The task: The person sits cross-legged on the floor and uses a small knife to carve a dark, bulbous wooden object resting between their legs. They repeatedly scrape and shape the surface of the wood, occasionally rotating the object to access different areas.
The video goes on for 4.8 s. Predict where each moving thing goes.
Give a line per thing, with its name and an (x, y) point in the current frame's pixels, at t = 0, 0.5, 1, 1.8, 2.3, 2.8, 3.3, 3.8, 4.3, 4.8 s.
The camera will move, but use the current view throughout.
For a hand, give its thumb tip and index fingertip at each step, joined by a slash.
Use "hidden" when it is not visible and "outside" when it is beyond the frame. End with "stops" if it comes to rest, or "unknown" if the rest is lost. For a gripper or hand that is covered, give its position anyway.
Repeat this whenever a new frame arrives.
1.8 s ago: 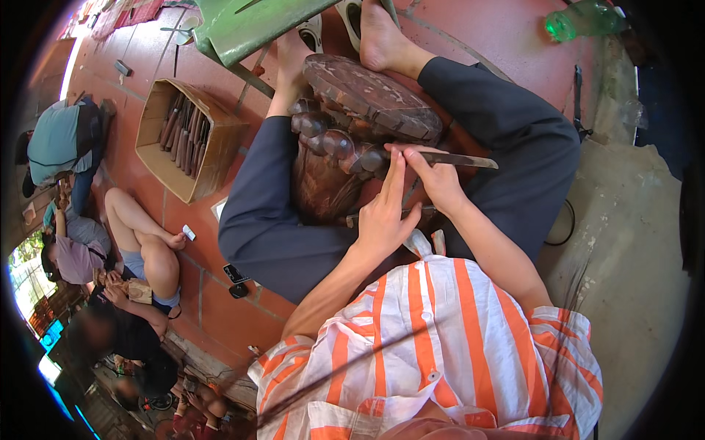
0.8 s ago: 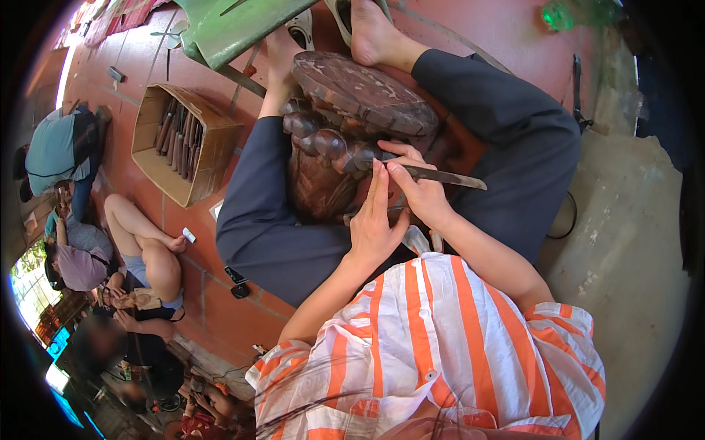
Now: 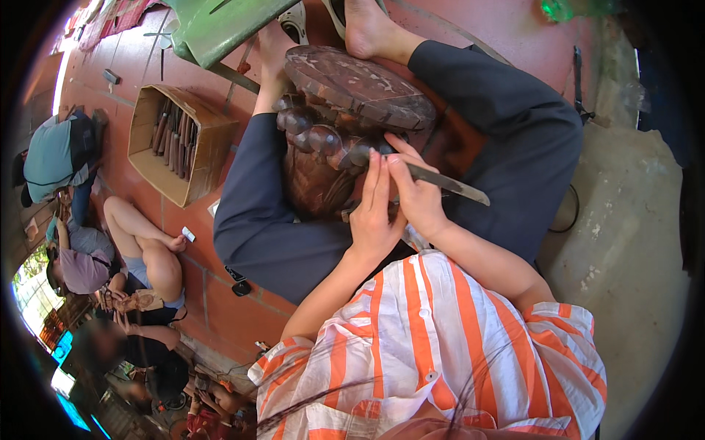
dark carved wooden statue: (339, 125) (339, 125) (339, 125) (345, 123) (335, 118) (324, 115) (325, 119) (339, 119) stops
flat metal carving knife: (435, 178) (439, 172) (432, 175) (434, 150) (479, 137) (428, 89) (429, 107) (449, 101) (416, 165) (409, 159)
left hand: (405, 200)/(389, 157) (409, 203)/(396, 158) (401, 196)/(389, 156) (375, 156)/(306, 113) (342, 147)/(282, 105) (278, 121)/(257, 102) (257, 106)/(273, 95) (340, 157)/(309, 113) (356, 167)/(321, 120) (359, 148)/(323, 122)
right hand: (396, 159)/(386, 153) (404, 154)/(391, 152) (397, 158)/(387, 151) (408, 138)/(392, 141) (450, 107)/(426, 105) (407, 57)/(384, 60) (412, 68)/(390, 74) (431, 71)/(403, 74) (368, 164)/(363, 152) (366, 156)/(363, 143)

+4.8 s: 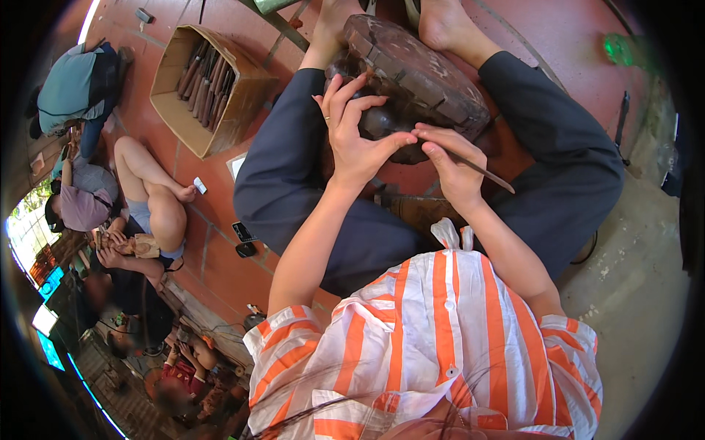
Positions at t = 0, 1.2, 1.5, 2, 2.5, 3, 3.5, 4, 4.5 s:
flat metal carving knife: (463, 161) (468, 143) (466, 150) (468, 153) (456, 156) (465, 142) (464, 140) (458, 150) (464, 146)
right hand: (420, 146)/(420, 131) (428, 131)/(421, 124) (425, 133)/(418, 126) (426, 134)/(422, 126) (421, 138)/(416, 128) (430, 130)/(424, 123) stops

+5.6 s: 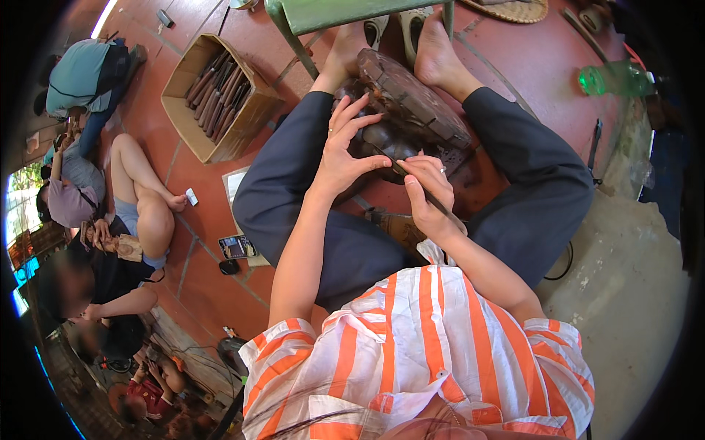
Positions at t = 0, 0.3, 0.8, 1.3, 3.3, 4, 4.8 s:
flat metal carving knife: (431, 198) (426, 200) (434, 193) (442, 167) (440, 169) (442, 173) (440, 175)
left hand: (393, 165)/(381, 118) (392, 165)/(378, 120) (395, 160)/(380, 119) (403, 148)/(379, 121) (400, 146)/(369, 108) (396, 147)/(369, 108) (396, 150)/(369, 110)
right hand: (408, 178)/(402, 164) (405, 178)/(401, 165) (413, 171)/(407, 161) (426, 159)/(418, 149) (422, 154)/(409, 160) (425, 156)/(411, 159) (422, 162)/(408, 161)

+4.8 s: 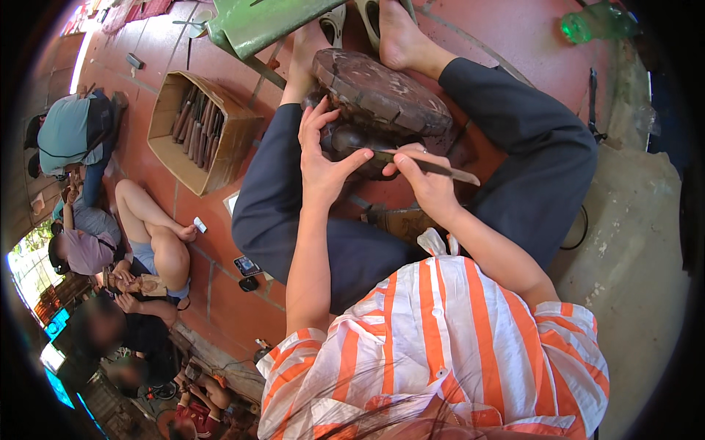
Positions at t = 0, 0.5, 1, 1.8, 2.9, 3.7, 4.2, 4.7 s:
flat metal carving knife: (424, 165) (448, 154) (447, 144) (429, 147) (425, 148) (427, 147) (430, 154) (445, 149)
left hand: (374, 148)/(337, 113) (385, 161)/(346, 115) (393, 154)/(350, 114) (398, 147)/(356, 114) (392, 145)/(352, 115) (389, 150)/(352, 118) (391, 148)/(351, 117) (383, 141)/(349, 118)
right hand: (402, 155)/(389, 156) (435, 151)/(429, 144) (438, 146)/(431, 135) (424, 152)/(419, 139) (419, 153)/(413, 142) (421, 152)/(416, 140) (420, 159)/(415, 146) (435, 148)/(429, 142)

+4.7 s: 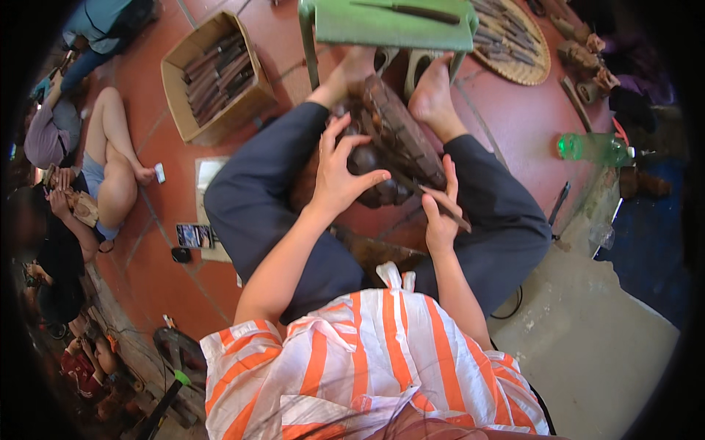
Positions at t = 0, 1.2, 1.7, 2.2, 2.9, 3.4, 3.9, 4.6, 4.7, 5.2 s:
dark carved wooden statue: (381, 148) (400, 160) (400, 160) (400, 160) (400, 160) (400, 160) (379, 151) (374, 155) stops
flat metal carving knife: (432, 199) (459, 197) (457, 191) (459, 191) (457, 193) (481, 196) (466, 148) (417, 140) stops
left hand: (385, 172)/(367, 139) outside unknown
right hand: (425, 196)/(421, 189) (453, 192)/(442, 190) (454, 186)/(443, 184) (452, 185)/(442, 184) (450, 186)/(442, 190) (492, 181)/(490, 157) (444, 159)/(435, 163) (388, 155)/(398, 151) stops

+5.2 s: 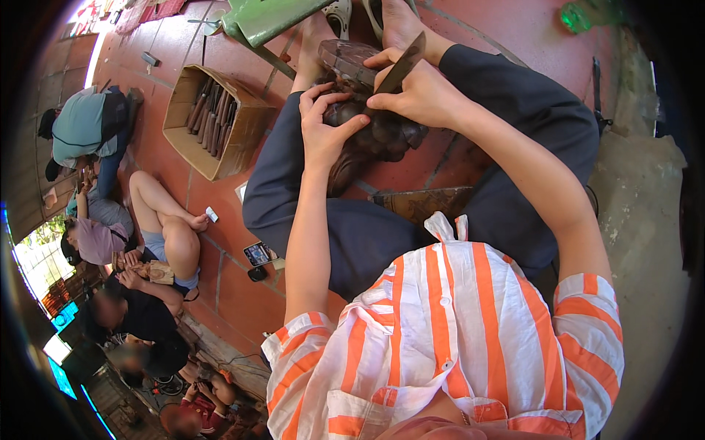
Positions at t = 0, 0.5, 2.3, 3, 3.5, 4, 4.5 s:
flat metal carving knife: (393, 76) (435, 77) (401, 77) (400, 65) (388, 59) (382, 44) (384, 46)
left hand: (366, 118)/(348, 94) (315, 110)/(312, 96) (364, 120)/(349, 102) (370, 112)/(351, 99) stops
right hand: (373, 101)/(382, 94) (412, 74)/(403, 73) (388, 96)/(387, 84) (384, 90)/(385, 78) (375, 80)/(381, 75) (368, 76)/(379, 72) (371, 75)/(377, 72)

